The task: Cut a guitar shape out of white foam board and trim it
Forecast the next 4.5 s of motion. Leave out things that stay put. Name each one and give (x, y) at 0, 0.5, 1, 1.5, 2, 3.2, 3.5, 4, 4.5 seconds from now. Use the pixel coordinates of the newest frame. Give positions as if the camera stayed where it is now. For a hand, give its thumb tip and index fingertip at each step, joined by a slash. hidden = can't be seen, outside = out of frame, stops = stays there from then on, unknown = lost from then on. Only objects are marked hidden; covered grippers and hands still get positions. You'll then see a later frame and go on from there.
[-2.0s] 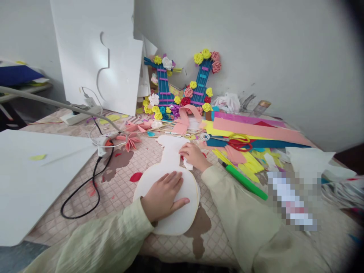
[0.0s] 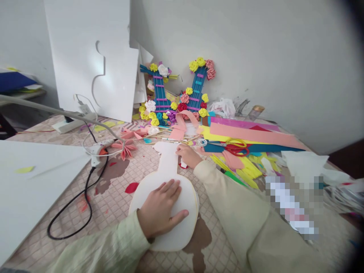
crumpled white tissue: (183, 164) (181, 177) (182, 178) hidden hidden (197, 187) (203, 197) (205, 201) (206, 210)
right hand: (180, 156)/(176, 161) (180, 169)/(176, 174) (180, 171)/(175, 176) (180, 173)/(178, 179) (182, 174)/(180, 179) (193, 179)/(188, 185) (199, 186)/(193, 192) (199, 188)/(192, 195) (199, 195)/(192, 200)

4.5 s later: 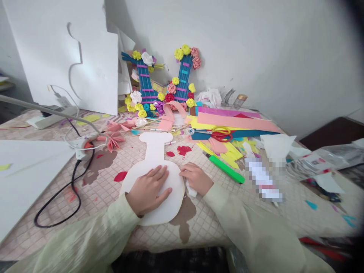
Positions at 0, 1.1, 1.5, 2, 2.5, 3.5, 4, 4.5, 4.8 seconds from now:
crumpled white tissue: (191, 190) (189, 185) (187, 178) (192, 194) (191, 191) (185, 227) (196, 246) (209, 220) (203, 193)
left hand: (170, 190)/(170, 174) (170, 188)/(170, 174) (170, 188)/(170, 174) (170, 188)/(169, 174) (170, 188)/(170, 174) (192, 210)/(192, 210) (192, 222)/(197, 227) (170, 235)/(183, 215) (153, 232)/(166, 203)
right hand: (185, 177)/(179, 182) (185, 174)/(180, 181) (181, 168)/(176, 174) (186, 180)/(180, 186) (186, 179)/(179, 184) (198, 211)/(194, 208) (203, 226)/(199, 213) (206, 198)/(200, 194) (200, 177)/(194, 176)

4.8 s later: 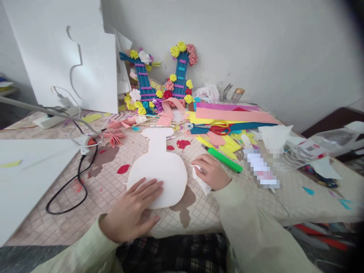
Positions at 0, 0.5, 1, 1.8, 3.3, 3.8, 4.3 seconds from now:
white foam board guitar cutout: (157, 170) (163, 164) stops
crumpled white tissue: (201, 180) (193, 165) (195, 171) (196, 176) (199, 177) (192, 162) (193, 185)
left hand: (155, 215)/(166, 190) (181, 182)/(185, 170) (178, 181)/(185, 170) (175, 182)/(185, 170) stops
right hand: (198, 166)/(192, 165) (194, 160)/(186, 163) (201, 173)/(189, 174) (201, 175)/(189, 178) (196, 171)/(190, 172) (189, 156)/(184, 156) (198, 184)/(186, 185)

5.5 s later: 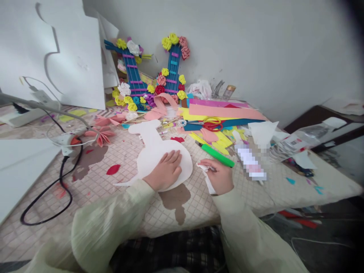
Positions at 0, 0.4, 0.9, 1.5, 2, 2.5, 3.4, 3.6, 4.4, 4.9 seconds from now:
crumpled white tissue: (207, 178) (199, 178) (197, 179) (195, 182) (194, 190) (186, 194) (172, 198) (158, 195) (167, 204) (173, 210)
left hand: (179, 168)/(182, 157) (168, 177)/(181, 173) (168, 179)/(181, 174) (168, 180)/(181, 174) (168, 180)/(181, 174) (171, 179)/(180, 174) (172, 177)/(180, 174) stops
right hand: (208, 168)/(200, 164) (203, 176)/(193, 172) (205, 179)/(191, 176) (199, 184)/(186, 183) (195, 187)/(181, 185) (195, 189)/(180, 190) (174, 190)/(162, 194) (167, 191)/(155, 195) unknown

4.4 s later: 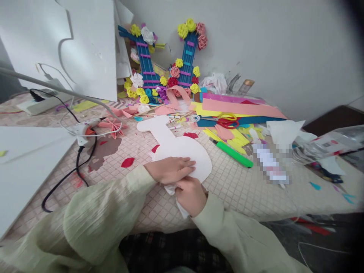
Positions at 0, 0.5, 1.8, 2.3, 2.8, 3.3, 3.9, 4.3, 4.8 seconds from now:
white foam board guitar cutout: (179, 153) (179, 155) (186, 144) (156, 156) stops
crumpled white tissue: (185, 200) (191, 207) (239, 215) (239, 181) (199, 150) (192, 148) (187, 155) (189, 149) (183, 156)
left hand: (192, 170)/(196, 170) (190, 170)/(196, 170) (155, 147)/(169, 127) (167, 158)/(169, 144) (177, 152)/(184, 146) stops

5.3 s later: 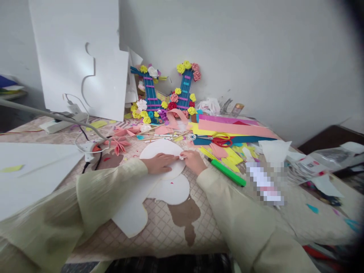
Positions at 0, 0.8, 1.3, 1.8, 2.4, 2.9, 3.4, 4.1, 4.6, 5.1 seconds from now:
white foam board guitar cutout: (152, 174) (163, 185) (173, 189) stops
crumpled white tissue: (182, 158) (203, 177) (196, 176) (190, 177) (190, 165) (197, 177) (195, 175) (190, 184) (192, 179) (189, 179)
right hand: (186, 161)/(178, 160) (196, 163)/(193, 159) (195, 169)/(185, 166) (198, 173)/(186, 172) (194, 166)/(185, 165) (191, 168)/(189, 164) (192, 165)/(190, 159) (194, 175)/(184, 174) (193, 174)/(183, 175) (193, 172)/(184, 172)

